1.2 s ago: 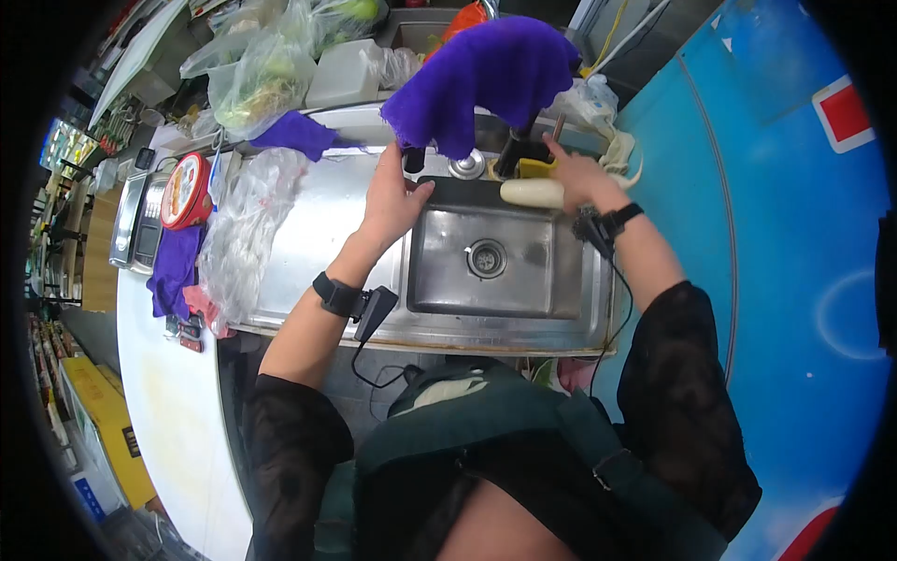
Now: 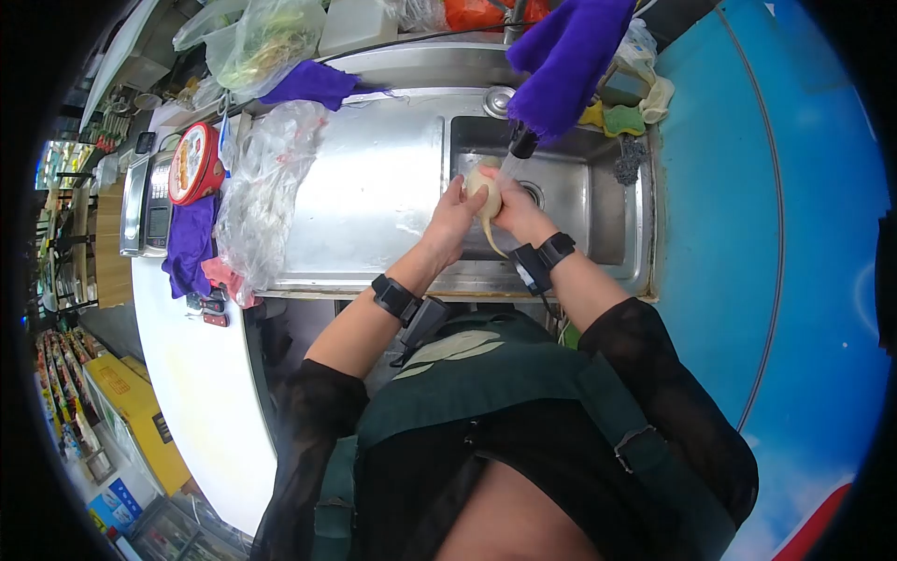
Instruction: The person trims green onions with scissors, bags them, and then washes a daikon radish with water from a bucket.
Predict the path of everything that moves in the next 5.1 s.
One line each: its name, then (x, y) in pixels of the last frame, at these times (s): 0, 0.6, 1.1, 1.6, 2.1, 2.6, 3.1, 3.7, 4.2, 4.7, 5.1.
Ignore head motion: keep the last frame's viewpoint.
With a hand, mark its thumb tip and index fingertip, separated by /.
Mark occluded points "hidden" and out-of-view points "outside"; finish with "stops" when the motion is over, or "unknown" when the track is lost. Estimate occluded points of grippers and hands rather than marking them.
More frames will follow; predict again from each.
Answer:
white daikon radish: (484, 192) (496, 190) (487, 179) (496, 207) (512, 218) (470, 169) (488, 190) (483, 197) (496, 167) (478, 187) (488, 180)
left hand: (483, 187)/(472, 178) (490, 174)/(494, 165) (471, 161)/(496, 166) (494, 188)/(503, 192) (480, 155)/(492, 159) (482, 164)/(481, 161) (497, 233)/(471, 186) (472, 190)/(487, 212) (496, 144)/(515, 151) (474, 165)/(492, 178) (491, 156)/(507, 161)
right hand: (482, 170)/(473, 176) (502, 162)/(489, 163) (474, 175)/(471, 175) (490, 192)/(496, 190) (516, 217)/(504, 213) (491, 153)/(471, 169) (477, 172)/(471, 179) (480, 169)/(475, 180) (545, 169)/(536, 167) (495, 142)/(487, 140) (528, 166)/(518, 162)

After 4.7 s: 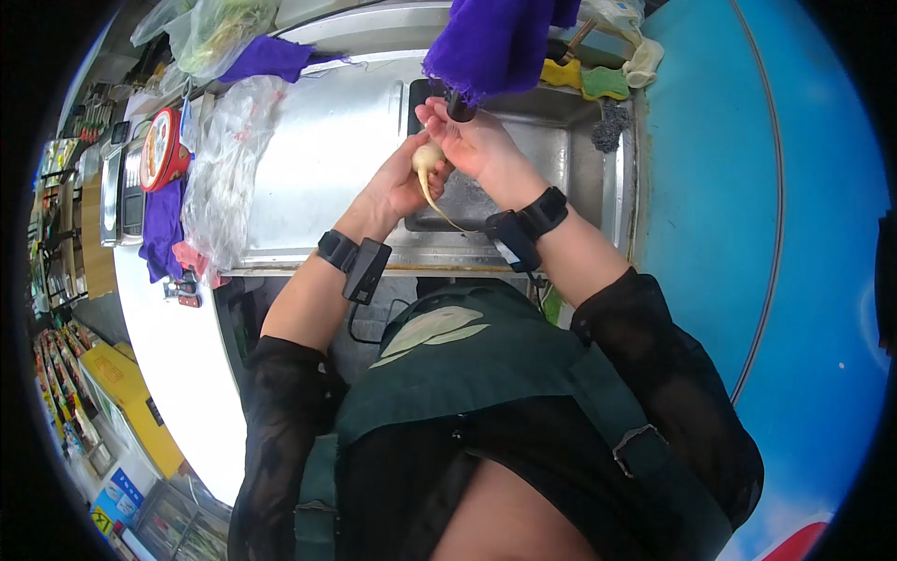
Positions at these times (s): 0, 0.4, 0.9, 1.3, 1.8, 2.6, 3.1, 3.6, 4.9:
white daikon radish: (428, 156) (439, 147) (441, 152) (444, 182) (446, 150) (446, 164) (428, 183) (402, 240) hidden
left hand: (424, 131)/(443, 146) (441, 121)/(460, 127) (444, 141)/(459, 148) (455, 189)/(446, 188) (467, 178)/(442, 166) (438, 183)/(435, 179) (443, 231)/(418, 198) (417, 283)/(391, 236) (282, 413)/(281, 395)
right hand: (441, 106)/(434, 104) (471, 131)/(460, 127) (540, 141)/(528, 135) (519, 125)/(517, 112) (560, 31)/(557, 16) (512, 161)/(500, 140) (513, 186)/(500, 163) (482, 220)/(480, 195) (190, 291)/(178, 282)

